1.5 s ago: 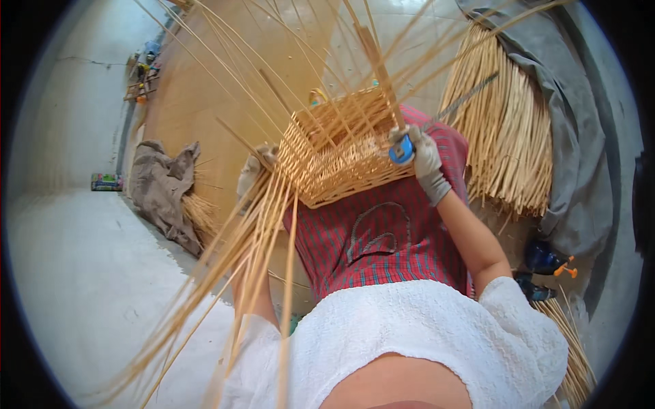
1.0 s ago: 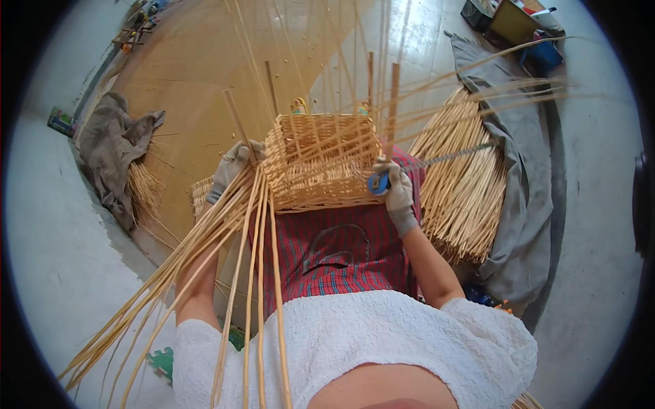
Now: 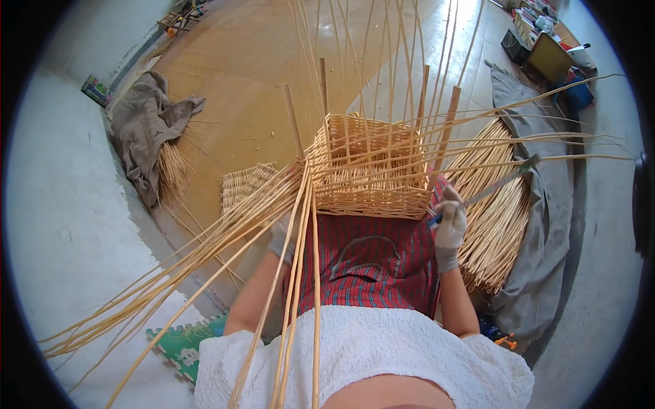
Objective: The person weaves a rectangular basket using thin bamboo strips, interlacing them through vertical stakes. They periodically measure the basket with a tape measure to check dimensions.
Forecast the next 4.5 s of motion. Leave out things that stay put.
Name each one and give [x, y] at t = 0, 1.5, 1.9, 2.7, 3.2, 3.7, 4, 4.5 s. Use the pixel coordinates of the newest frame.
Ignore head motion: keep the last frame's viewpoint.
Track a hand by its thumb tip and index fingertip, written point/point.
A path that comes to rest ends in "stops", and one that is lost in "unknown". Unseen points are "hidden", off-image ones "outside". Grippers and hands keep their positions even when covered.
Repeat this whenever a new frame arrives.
blue tape measure: [436, 219] [466, 102] [457, 168] [422, 284] stops
left hand: [309, 197]/[315, 190] [280, 88]/[281, 80] [271, 129]/[255, 112] [348, 144]/[322, 125] [351, 140]/[339, 135] [345, 191]/[329, 177] [347, 188]/[347, 194] [346, 182]/[347, 188]
right hand: [447, 204]/[437, 200] [463, 96]/[455, 86] [436, 163]/[427, 147] [393, 197]/[374, 201] [332, 93]/[330, 82] [366, 180]/[374, 179] [405, 200]/[410, 197] [365, 149]/[364, 126]

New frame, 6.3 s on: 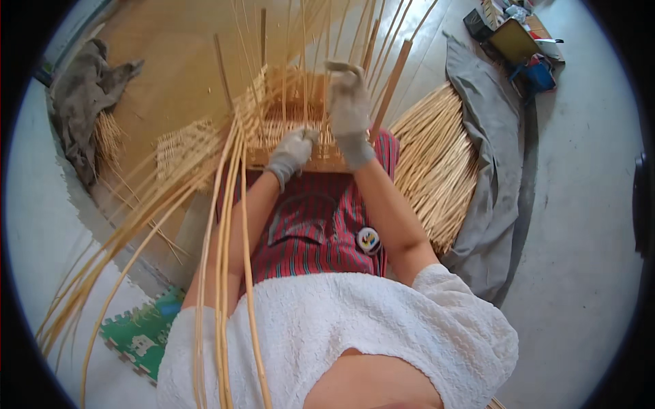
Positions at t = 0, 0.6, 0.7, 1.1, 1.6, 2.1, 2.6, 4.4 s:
left hand: [318, 135]/[315, 142] [322, 105]/[309, 93] [343, 121]/[339, 118] [358, 129]/[355, 134] [315, 149]/[331, 121] [317, 166]/[321, 142] [217, 175]/[215, 169] [221, 162]/[220, 125]
right hand: [368, 78]/[364, 70] [423, 136]/[416, 133] [419, 140]/[420, 136] [379, 96]/[381, 76] [347, 156]/[342, 121] [338, 160]/[342, 132] [209, 256]/[192, 241] [231, 267]/[244, 255]

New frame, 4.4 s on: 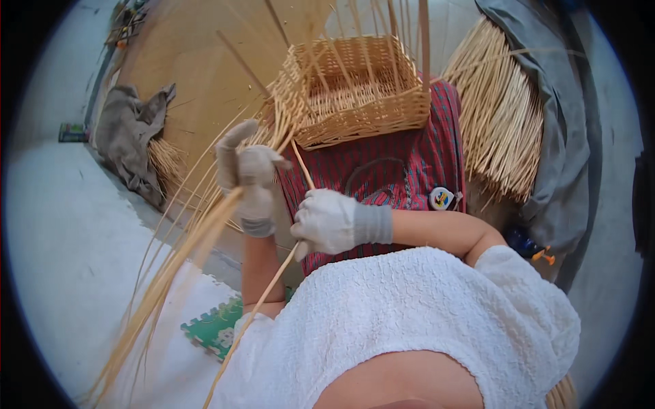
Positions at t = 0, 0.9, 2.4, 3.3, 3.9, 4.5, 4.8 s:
left hand: [264, 159]/[252, 124] [326, 122]/[305, 113] [349, 101]/[352, 110] [383, 93]/[385, 100] [390, 77]/[386, 84] [383, 88]/[391, 75] [387, 91]/[396, 80]
right hand: [304, 254]/[315, 239] [387, 89]/[387, 83] [369, 56]/[364, 34] [383, 40]/[374, 18] [448, 91]/[439, 89] [405, 55]/[420, 40] [455, 27]/[462, 28]

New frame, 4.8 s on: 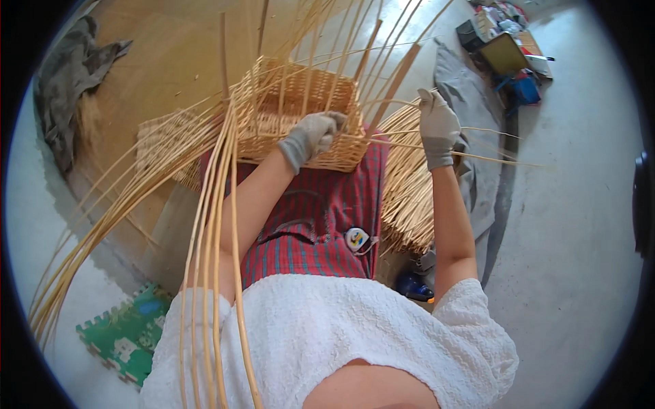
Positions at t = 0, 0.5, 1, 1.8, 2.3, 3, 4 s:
left hand: [333, 130]/[345, 123] [234, 154]/[233, 155] [235, 154]/[224, 146] [237, 151]/[227, 141] [237, 153]/[235, 144] [276, 122]/[272, 126] [311, 126]/[306, 130]
right hand: [419, 98]/[424, 99] [263, 131]/[275, 105] [256, 87]/[293, 77] [232, 32]/[241, 26] [334, 129]/[329, 126] [328, 120]/[328, 109] [368, 119]/[376, 105]

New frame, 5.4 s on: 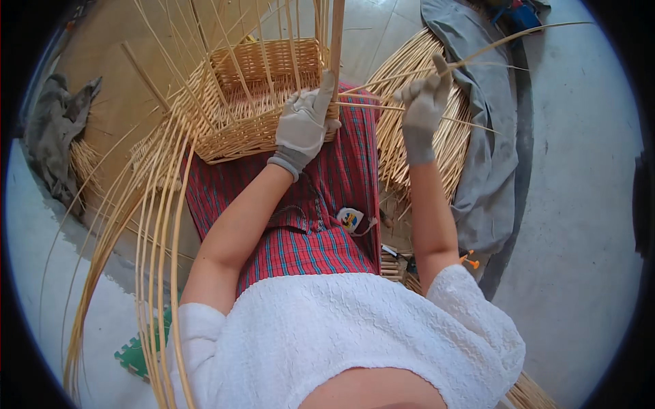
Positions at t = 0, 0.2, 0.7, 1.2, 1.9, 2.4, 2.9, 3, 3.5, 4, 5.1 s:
rectangular woven basket: [261, 100] [261, 96] [264, 97] [269, 95] [269, 96] [269, 96] [269, 96] [269, 96] [271, 92] [280, 92] [268, 90]
left hand: [339, 122]/[330, 74] [351, 117]/[335, 76] [318, 39]/[310, 41] [297, 133]/[295, 116] [192, 190]/[189, 181] [174, 176]/[170, 154] [134, 200]/[143, 179] [167, 191]/[160, 166] [232, 130]/[216, 125] [224, 116]/[207, 110] [265, 104]/[265, 109]
right hand: [431, 80]/[432, 62] [302, 132]/[301, 103] [319, 93]/[339, 85] [337, 85]/[354, 80] [182, 273]/[153, 256] [189, 277]/[180, 265] [307, 87]/[304, 91] [306, 83]/[296, 87] [301, 109]/[299, 102] [201, 60]/[194, 19] [307, 75]/[311, 51]

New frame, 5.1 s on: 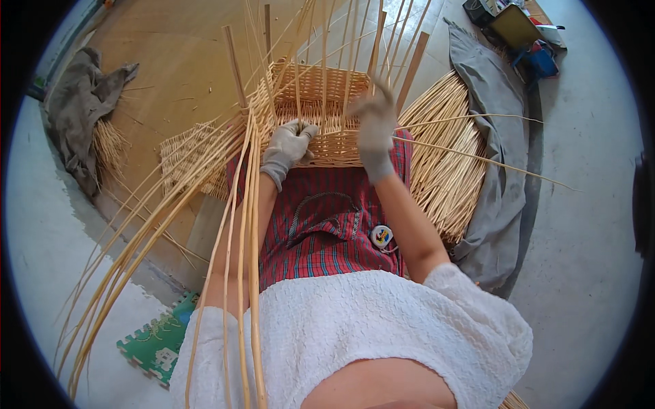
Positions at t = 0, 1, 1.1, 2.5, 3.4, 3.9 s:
left hand: [316, 128]/[314, 132] [349, 121]/[345, 128] [349, 118]/[344, 124] [220, 174]/[218, 155] [294, 125]/[293, 127] [304, 109]/[289, 93]
right hand: [364, 109]/[370, 89] [403, 111]/[399, 103] [410, 115]/[404, 110] [336, 109]/[337, 93] [365, 120]/[365, 106] [392, 124]/[395, 120]

